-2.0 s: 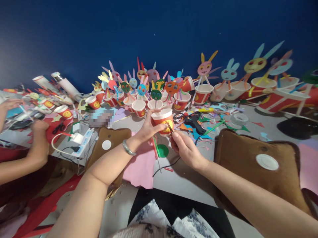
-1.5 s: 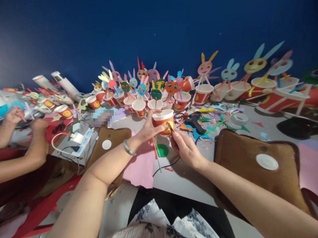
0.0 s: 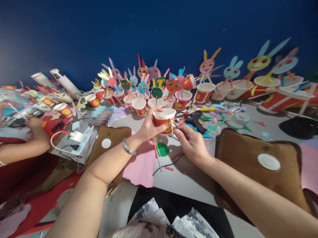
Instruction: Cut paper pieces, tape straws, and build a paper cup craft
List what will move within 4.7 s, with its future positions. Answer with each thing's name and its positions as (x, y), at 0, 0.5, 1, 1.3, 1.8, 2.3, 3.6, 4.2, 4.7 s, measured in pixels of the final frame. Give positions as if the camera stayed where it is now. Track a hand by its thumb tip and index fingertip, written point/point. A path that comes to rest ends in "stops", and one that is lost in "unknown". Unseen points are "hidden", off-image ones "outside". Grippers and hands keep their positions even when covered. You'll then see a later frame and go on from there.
left hand: (170, 126)/(161, 112) (169, 128)/(163, 112) (166, 118)/(162, 115) (164, 113)/(161, 117) (164, 115)/(165, 118) (168, 122)/(164, 122) (168, 124)/(165, 125) stops

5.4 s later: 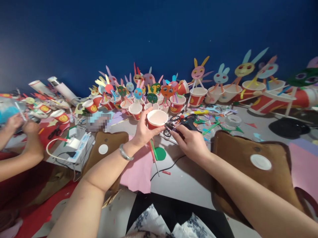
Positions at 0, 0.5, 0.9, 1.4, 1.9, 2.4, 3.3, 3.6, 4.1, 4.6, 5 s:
red and white paper cup: (157, 121) (157, 122) (157, 122) (157, 123) (158, 124) (164, 129) (167, 128) (167, 127) (165, 127) (166, 129) (160, 123)
small dark craft knife: (172, 129) (173, 128) (172, 128) (172, 130) (181, 124) (186, 122) (188, 122) (187, 127) (195, 123) (189, 127) (179, 133)
left hand: (165, 128)/(152, 108) (165, 127)/(153, 109) (166, 128)/(154, 109) (166, 128)/(154, 109) (160, 120)/(156, 112) (162, 122)/(163, 115) (168, 129)/(163, 118) (173, 139)/(166, 121) (167, 129)/(162, 119) (167, 133)/(168, 123) (164, 128)/(158, 116)
right hand: (171, 131)/(175, 137) (175, 131)/(176, 135) (172, 131)/(175, 135) (171, 132)/(175, 136) (175, 125)/(182, 133) (176, 124)/(182, 128) (177, 124)/(180, 127) (175, 126)/(176, 129) (182, 123)/(179, 120) (177, 126)/(177, 127) (169, 132)/(175, 134)

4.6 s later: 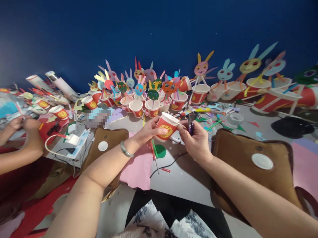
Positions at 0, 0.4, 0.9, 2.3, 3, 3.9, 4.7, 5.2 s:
red and white paper cup: (167, 126) (161, 120) hidden (163, 120) stops
small dark craft knife: (191, 125) (180, 131) (172, 133) (172, 128) (172, 128) (170, 129) (171, 127) (172, 125)
left hand: (168, 130)/(169, 121) (164, 125)/(159, 113) unknown
right hand: (179, 124)/(178, 125) (170, 130)/(176, 131) (168, 136)/(173, 141) (171, 131)/(179, 141) (171, 131)/(178, 141) (169, 132)/(176, 141) (169, 129)/(175, 139) (171, 128)/(176, 137)

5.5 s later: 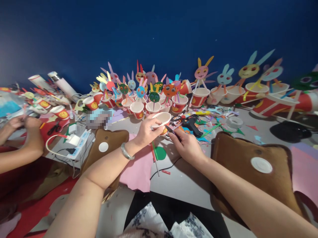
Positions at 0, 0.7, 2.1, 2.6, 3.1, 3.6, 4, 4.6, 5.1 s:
left hand: (164, 126)/(161, 127) (164, 127)/(162, 129) (167, 130)/(163, 111) (168, 135)/(161, 118) (169, 134)/(159, 116) (169, 133)/(159, 116) (169, 133)/(161, 118) stops
right hand: (169, 133)/(170, 137) (168, 132)/(173, 141) (175, 128)/(179, 140) (170, 134)/(174, 141) (170, 132)/(175, 141) (170, 131)/(175, 142) (170, 130)/(176, 141) (168, 132)/(175, 139) (170, 130)/(174, 140)

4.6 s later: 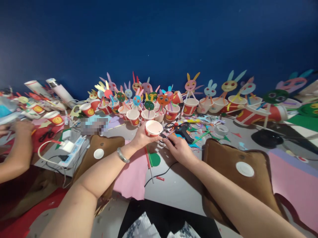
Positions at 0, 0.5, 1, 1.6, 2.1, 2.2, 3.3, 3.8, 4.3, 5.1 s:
left hand: (163, 138)/(155, 124) (163, 138)/(157, 126) (163, 138)/(156, 125) (162, 138)/(155, 124) (163, 138)/(154, 124) (163, 137)/(154, 123) (158, 137)/(152, 120) (158, 138)/(154, 121) (159, 135)/(152, 120) (157, 133)/(161, 126)
right hand: (162, 138)/(168, 145) (163, 136)/(167, 146) (162, 138)/(168, 146) (163, 137)/(168, 146) (162, 138)/(165, 142) (162, 137)/(164, 144) (165, 137)/(170, 143) (165, 136)/(169, 145) (167, 137)/(169, 138) (166, 138)/(168, 142)

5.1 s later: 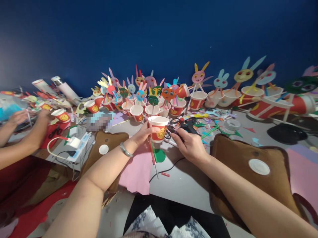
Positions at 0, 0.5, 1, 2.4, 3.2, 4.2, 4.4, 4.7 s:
red and white paper cup: (158, 128) (158, 126) (158, 128) (156, 125) (167, 135) (169, 137) stops
small dark craft knife: (172, 131) (171, 132) (172, 130) (181, 122) (168, 135) stops
left hand: (161, 129)/(166, 121) (163, 131)/(161, 120) (164, 130)/(162, 121) (162, 129)/(159, 118) (172, 145)/(169, 126) (173, 147)/(173, 129) stops
right hand: (172, 134)/(174, 138) (170, 130)/(177, 141) (177, 132)/(178, 136) (180, 124)/(185, 135) (170, 138)/(173, 138) stops

